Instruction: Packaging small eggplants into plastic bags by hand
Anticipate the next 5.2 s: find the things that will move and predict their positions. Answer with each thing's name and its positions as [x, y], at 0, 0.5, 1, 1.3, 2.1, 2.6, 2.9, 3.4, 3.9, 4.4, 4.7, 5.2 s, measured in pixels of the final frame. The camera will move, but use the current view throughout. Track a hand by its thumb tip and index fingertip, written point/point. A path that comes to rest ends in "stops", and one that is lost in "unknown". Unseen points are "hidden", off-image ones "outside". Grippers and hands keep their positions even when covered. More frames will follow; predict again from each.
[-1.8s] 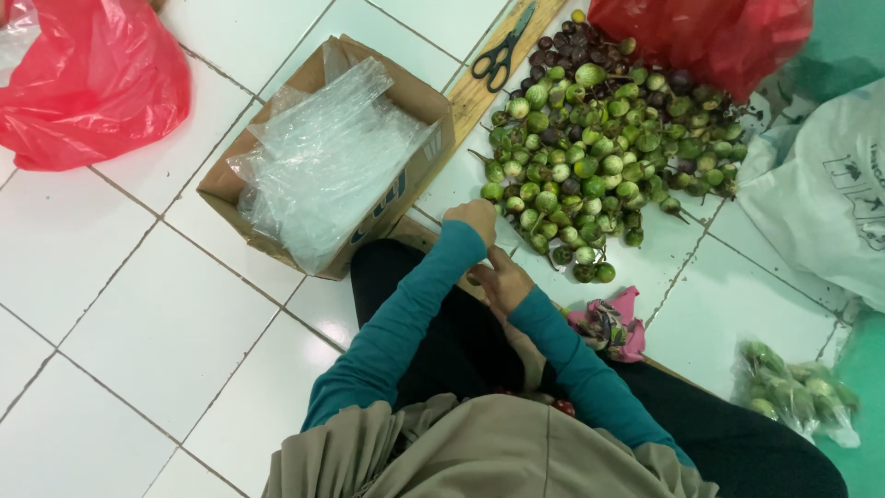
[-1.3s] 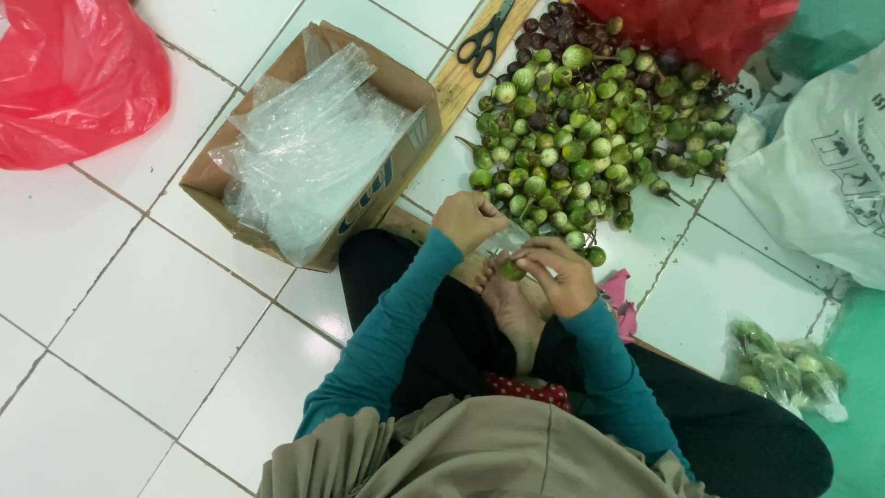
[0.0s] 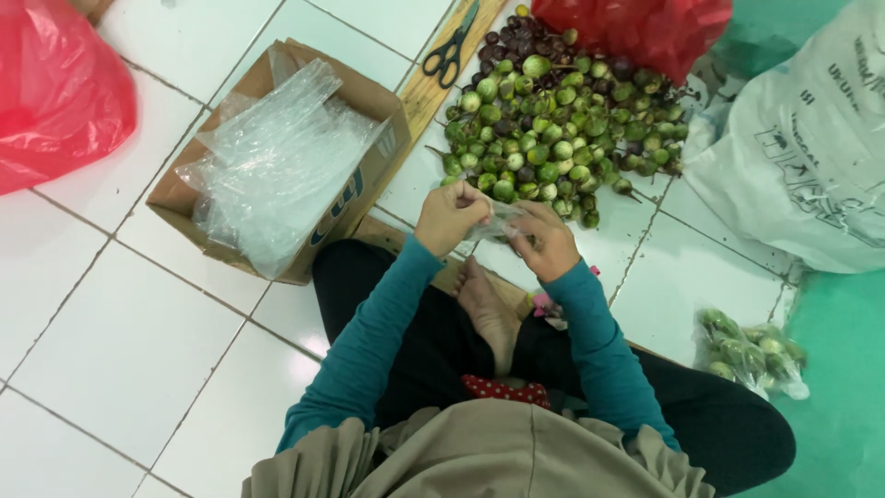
clear plastic bag with small eggplants: [498, 224] [629, 252] [649, 243] [651, 244] [661, 238] [662, 244] [627, 242] [548, 197] [555, 211] [583, 227] [582, 243] [583, 253]
left hand: [487, 208]/[488, 207] [570, 281]/[580, 216] [606, 295]/[612, 264] [602, 283]/[604, 262] [611, 301]/[606, 244] [627, 308]/[635, 256] [615, 260]/[603, 260] [582, 221]/[576, 227] [566, 219]/[575, 226] [598, 229]/[611, 231] [578, 233]/[593, 235] [612, 242]/[606, 246]
right hand: [512, 226]/[509, 224] [661, 248]/[654, 242] [724, 226]/[723, 221] [748, 220]/[736, 215] [769, 187]/[751, 190] [777, 204]/[728, 211] [726, 225]/[705, 180] [607, 269]/[603, 260] [617, 264]/[623, 239] [609, 262]/[612, 257] [612, 259]/[617, 243] [596, 281]/[614, 253]

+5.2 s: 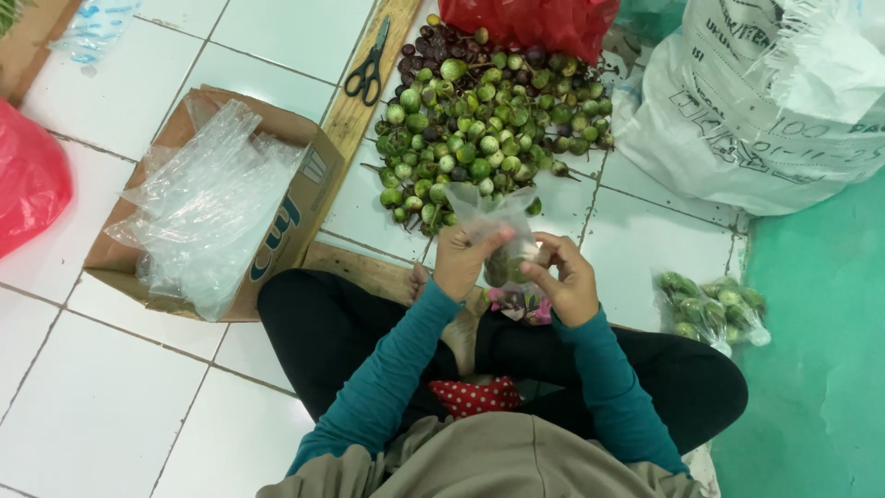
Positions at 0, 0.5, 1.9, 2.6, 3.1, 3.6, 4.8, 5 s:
clear plastic bag with small eggplants: [499, 241] [528, 258] [524, 276] [544, 299] [548, 302] [555, 314] [524, 344] [512, 362]
left hand: [516, 226]/[514, 230] [530, 270]/[523, 258] [533, 296]/[527, 288] [547, 336]/[541, 334] [531, 304]/[528, 329] [549, 318]/[539, 339] [527, 343]/[513, 349] [504, 345]/[502, 368]
right hand: [521, 266]/[533, 235] [563, 224]/[560, 222] [515, 277]/[517, 266] [543, 285]/[544, 283] [562, 315]/[553, 293] [595, 278]/[598, 285] [530, 340]/[526, 317] [529, 366]/[529, 361]

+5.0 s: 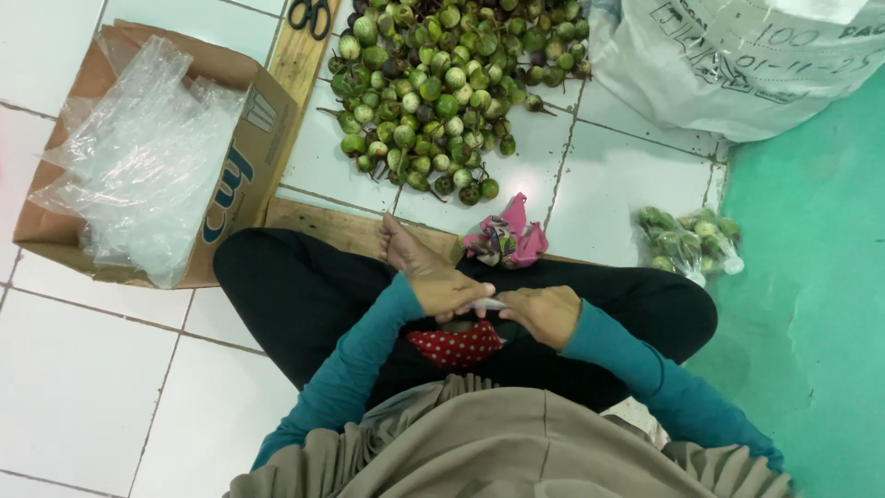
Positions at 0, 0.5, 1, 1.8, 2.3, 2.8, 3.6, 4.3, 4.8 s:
clear plastic bag with small eggplants: [484, 307] [468, 261] [459, 266] [464, 273] [464, 258] [478, 252] [595, 198] [678, 235] [667, 225]
left hand: [474, 291]/[475, 313] [473, 257]/[476, 222] [454, 241]/[457, 235] [460, 252]/[454, 246] [450, 246]/[453, 239] [464, 237]/[476, 228] [607, 245]/[619, 193] [631, 262]/[628, 241] [576, 237]/[576, 213]
right hand: [500, 310]/[502, 305] [479, 242]/[472, 234] [456, 256]/[457, 243] [464, 250]/[466, 238] [465, 259]/[479, 226] [470, 245]/[477, 223] [630, 194]/[622, 184] [692, 246]/[693, 245] [590, 201]/[583, 191]

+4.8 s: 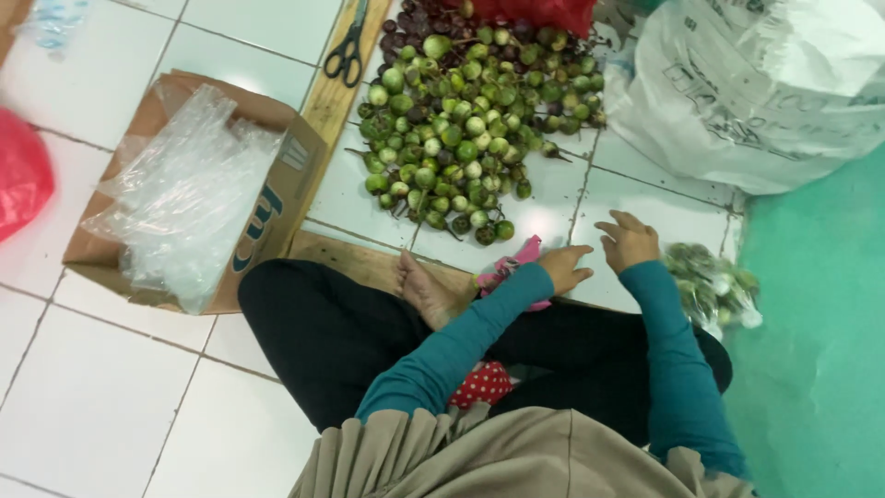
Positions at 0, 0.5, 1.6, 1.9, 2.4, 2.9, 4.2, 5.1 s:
empty clear plastic bag: hidden hidden [264, 208] [241, 181] [344, 183] [341, 195] stops
pink wrapper with stem scraps: [512, 273] [512, 273] [512, 273] [512, 273] [512, 273] [512, 269] [543, 244] [514, 256]
left hand: [590, 271]/[590, 248] [348, 219]/[352, 204] [232, 223]/[218, 212] [180, 200]/[150, 196] [212, 205]/[187, 191] [394, 172]/[390, 167] [501, 255]/[491, 254] [507, 262]/[504, 266]
right hand: [604, 237]/[597, 227] [403, 226]/[388, 213] [250, 193]/[257, 193] [234, 154]/[229, 150] [373, 213]/[374, 205] [484, 277]/[508, 260] [588, 209]/[556, 212] [527, 229]/[519, 249]

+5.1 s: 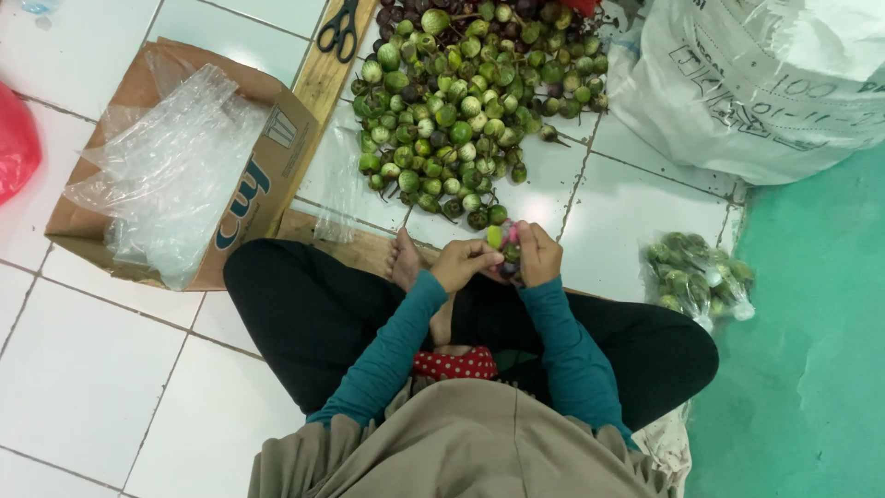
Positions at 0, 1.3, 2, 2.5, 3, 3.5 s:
small round green eggplant: [510, 255] [497, 243] [483, 249] [485, 243] [471, 246] [419, 251]
left hand: [503, 256]/[500, 260] [511, 250]/[501, 229] [502, 254]/[488, 244] [493, 251]/[487, 227] [482, 253]/[474, 228] [431, 256]/[414, 230]
right hand: [525, 223]/[516, 244] [538, 223]/[524, 236] [497, 236]/[499, 237] [535, 227]/[532, 216] [530, 219]/[531, 229] [432, 236]/[426, 244]

